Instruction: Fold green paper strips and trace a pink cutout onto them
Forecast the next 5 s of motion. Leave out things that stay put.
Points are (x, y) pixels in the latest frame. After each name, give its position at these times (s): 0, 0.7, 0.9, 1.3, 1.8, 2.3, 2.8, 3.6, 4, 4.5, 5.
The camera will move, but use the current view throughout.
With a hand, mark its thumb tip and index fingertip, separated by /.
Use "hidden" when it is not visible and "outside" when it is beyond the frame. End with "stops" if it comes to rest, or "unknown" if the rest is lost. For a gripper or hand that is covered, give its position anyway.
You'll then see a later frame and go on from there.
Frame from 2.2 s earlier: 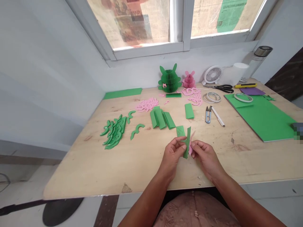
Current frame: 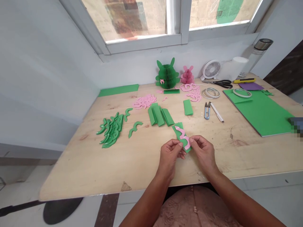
folded green paper strip: (183, 137) (183, 137) (182, 138) (187, 143) (188, 144) (187, 146) (187, 146) (189, 142) stops
pink wavy paper cutout: (183, 137) (183, 139) (182, 139) (187, 144) (188, 146) (186, 148) (186, 147) (189, 143) (188, 142) stops
left hand: (185, 143)/(183, 146) (184, 138)/(183, 143) (184, 138)/(182, 144) (187, 142)/(184, 147) (187, 144)/(184, 148) (183, 138)/(182, 143) (183, 137)/(181, 143) (189, 142)/(186, 144) (188, 144)/(187, 148) stops
right hand: (189, 139)/(189, 142) (190, 139)/(190, 141) (190, 140)/(190, 139) (187, 142)/(187, 146) (188, 144)/(188, 148) (188, 147)/(187, 150) (188, 147)/(187, 149) (191, 142)/(191, 148) (190, 144)/(190, 148) stops

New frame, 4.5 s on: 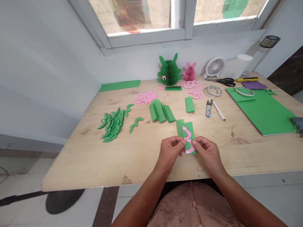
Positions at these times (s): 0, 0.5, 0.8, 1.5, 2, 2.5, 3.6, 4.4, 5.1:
folded green paper strip: (189, 138) (188, 139) (191, 141) (194, 145) (193, 144) (192, 141) (193, 138) (190, 138) (181, 142)
pink wavy paper cutout: (188, 139) (188, 139) (190, 142) (193, 145) (193, 144) (191, 141) (192, 138) (189, 138) (181, 143)
left hand: (189, 141)/(188, 145) (188, 141)/(187, 145) (189, 143)/(189, 149) (192, 147)/(192, 153) (193, 146)/(191, 151) (191, 142)/(189, 149) (193, 151)/(192, 154) (190, 150)/(189, 156) (173, 147)/(179, 143)
right hand: (191, 141)/(190, 145) (190, 141)/(190, 147) (190, 138)/(191, 143) (191, 138)/(193, 144) (191, 137)/(191, 142) (190, 136)/(191, 141) (190, 136)/(194, 142) (187, 136)/(192, 143) (178, 139)/(181, 144)

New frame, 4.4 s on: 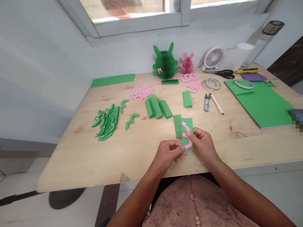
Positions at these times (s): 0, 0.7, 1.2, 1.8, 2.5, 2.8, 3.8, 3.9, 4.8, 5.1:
folded green paper strip: (187, 134) (179, 138) (175, 141) (170, 144) stops
pink wavy paper cutout: (187, 134) (178, 139) (175, 140) (170, 145) stops
left hand: (188, 147)/(186, 152) (170, 144)/(177, 140) (166, 148)/(173, 143) (166, 148)/(169, 147) (164, 151)/(168, 147) (157, 150)/(166, 144) (158, 153)/(167, 149) (158, 154)/(167, 150) (157, 154)/(165, 148) (158, 153)/(167, 147)
right hand: (185, 133)/(189, 139) (175, 135)/(178, 140) (170, 137)/(177, 143) (179, 146)/(173, 145) (175, 154)/(169, 151) (175, 153)/(170, 150) (175, 154)/(166, 148) stops

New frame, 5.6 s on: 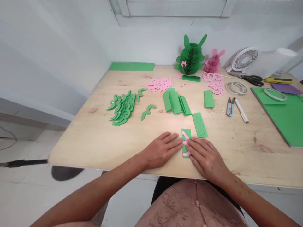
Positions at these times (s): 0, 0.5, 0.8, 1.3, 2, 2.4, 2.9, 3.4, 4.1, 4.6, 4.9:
left hand: (175, 150)/(185, 146) (177, 149)/(187, 142) (177, 149)/(187, 142) (177, 149)/(186, 142) (177, 149)/(185, 142) (177, 149)/(185, 143) (177, 149)/(185, 142) (179, 148)/(184, 143) (181, 152)/(185, 143) stops

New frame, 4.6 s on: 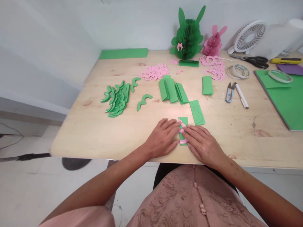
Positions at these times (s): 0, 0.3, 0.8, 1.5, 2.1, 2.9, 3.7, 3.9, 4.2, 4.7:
right hand: (189, 142)/(181, 133) (189, 142)/(180, 134) (190, 142)/(181, 133) (189, 143)/(180, 136) (189, 142)/(181, 138) (190, 142)/(182, 136) (190, 142)/(183, 137) (190, 142)/(183, 137) (190, 143)/(182, 139) (190, 143)/(183, 140)

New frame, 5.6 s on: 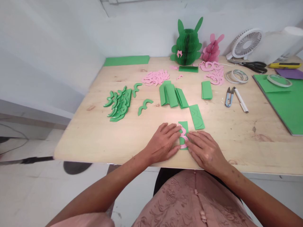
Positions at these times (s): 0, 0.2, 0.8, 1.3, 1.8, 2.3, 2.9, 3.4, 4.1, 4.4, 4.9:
left hand: (179, 146)/(183, 137) (180, 146)/(183, 136) (180, 146)/(182, 137) (180, 146)/(182, 137) (181, 147)/(182, 138) (180, 146)/(182, 138) (180, 147)/(182, 138) (180, 146)/(182, 138) (180, 146)/(182, 137) (180, 145)/(182, 136) (173, 139)/(179, 137)

